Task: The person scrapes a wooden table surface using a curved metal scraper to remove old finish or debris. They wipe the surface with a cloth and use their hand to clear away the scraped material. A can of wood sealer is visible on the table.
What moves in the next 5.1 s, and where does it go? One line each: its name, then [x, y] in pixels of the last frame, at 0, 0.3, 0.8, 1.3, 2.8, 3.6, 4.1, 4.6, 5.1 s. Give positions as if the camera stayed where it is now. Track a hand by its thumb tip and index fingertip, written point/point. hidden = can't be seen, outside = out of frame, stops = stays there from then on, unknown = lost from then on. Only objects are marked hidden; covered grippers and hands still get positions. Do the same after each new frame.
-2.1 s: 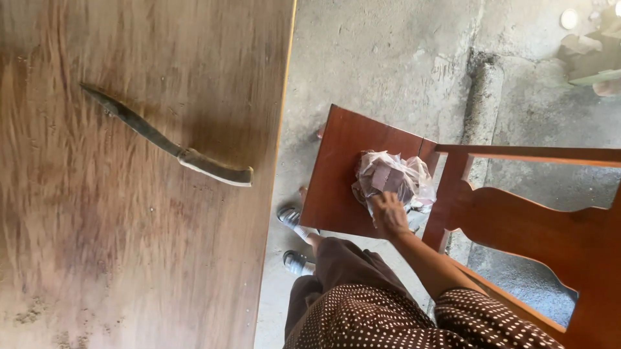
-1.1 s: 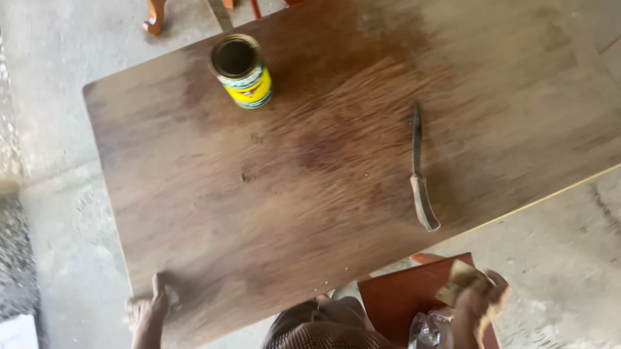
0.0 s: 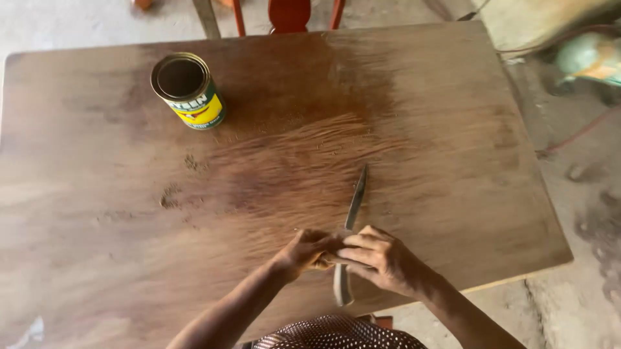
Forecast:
curved knife scraper with wooden handle: [347, 231] [360, 226] [201, 320] [202, 312] [202, 294] stops
folded pale piece of sandpaper: [333, 254] [459, 175] [281, 183] [284, 181] [315, 174] [327, 155] [311, 175] [308, 166] [298, 166]
left hand: [334, 238]/[336, 251] [379, 243]/[365, 207] [221, 310]/[187, 309] [215, 303]/[186, 314] [245, 317]/[232, 342] [246, 319]/[232, 344] [247, 316]/[235, 341] stops
right hand: [345, 277]/[337, 259] [455, 182]/[444, 168] [304, 190]/[289, 184] [287, 184]/[273, 189] [305, 182]/[298, 188] [329, 161]/[321, 160] [302, 174]/[290, 176] [300, 168]/[290, 171] [291, 173]/[285, 174]

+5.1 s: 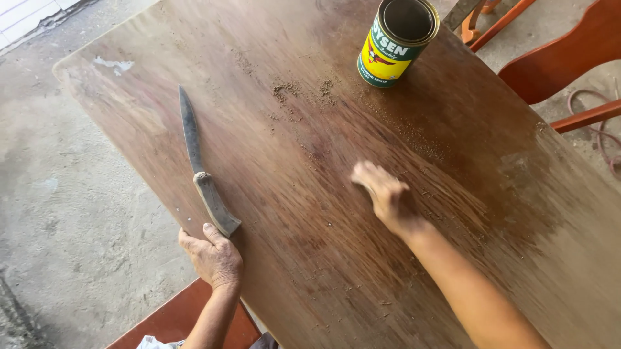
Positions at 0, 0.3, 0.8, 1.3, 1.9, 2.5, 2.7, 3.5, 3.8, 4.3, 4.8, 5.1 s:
folded pale piece of sandpaper: [369, 178] [371, 185] [377, 192] [370, 171] [356, 136] [378, 155] [375, 140] [371, 132] [400, 185] [338, 166] [323, 182] [311, 179]
right hand: [358, 177]/[352, 172] [366, 179]/[356, 171] [370, 184]/[361, 179] [364, 168]/[358, 157] [361, 146]/[353, 134] [383, 153]/[369, 149] [373, 145]/[363, 143] [369, 139]/[358, 133] [403, 187]/[391, 175] [346, 169]/[334, 157] [325, 183]/[317, 172] [315, 180]/[306, 170]

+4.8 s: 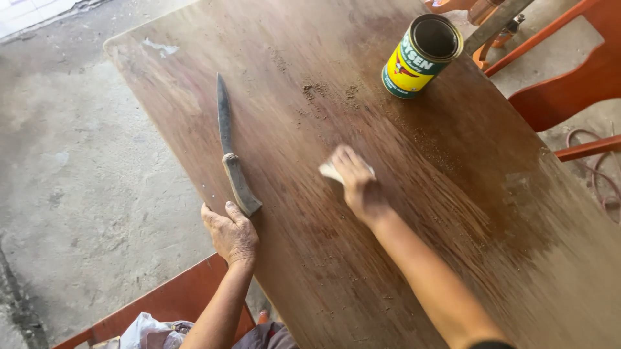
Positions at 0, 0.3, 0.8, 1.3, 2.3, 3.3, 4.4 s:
folded pale piece of sandpaper: [343, 168] [332, 164] [333, 167] [470, 239] [432, 229] [449, 333] outside
left hand: [230, 203]/[203, 204] [230, 204]/[203, 205] [234, 207]/[207, 207] [236, 203]/[210, 205] [234, 203]/[208, 205] [229, 201]/[205, 201] [338, 345]/[351, 319]
right hand: [346, 168]/[339, 158] [336, 165]/[328, 154] [340, 175]/[333, 159] [469, 238]/[464, 223] [428, 224]/[419, 217] [439, 321]/[431, 309] outside

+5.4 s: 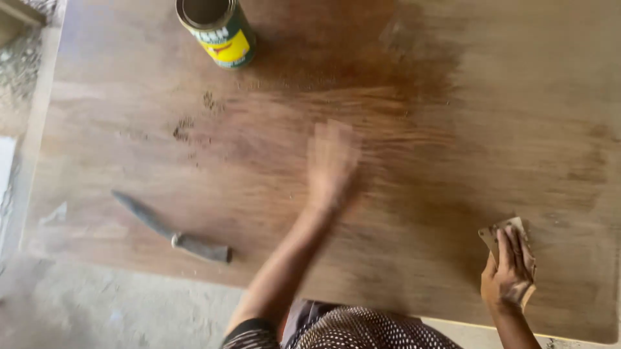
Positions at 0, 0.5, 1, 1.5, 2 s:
left hand: [348, 161]/[340, 131] [250, 115]/[224, 85] [347, 111]/[334, 73] [170, 118]/[133, 105] [344, 188]/[327, 146]

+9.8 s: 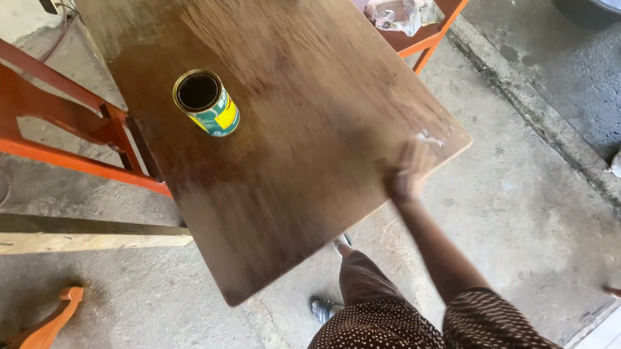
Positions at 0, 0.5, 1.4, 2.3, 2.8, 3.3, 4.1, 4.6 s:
curved knife scraper with wooden handle: hidden outside outside [178, 87] [173, 164] [188, 109] [198, 88] [218, 135]
folded pale piece of sandpaper: hidden [276, 240] [363, 157] stops
open green and yellow can: [207, 103] [207, 103] [229, 75] [201, 49] [201, 49] outside [287, 9] [287, 9]
right hand: [391, 156]/[399, 150] [396, 103]/[418, 84] outside [278, 100]/[276, 85] [258, 106]/[258, 87] [241, 47]/[238, 27] [199, 100]/[210, 91] [223, 140]/[232, 131]

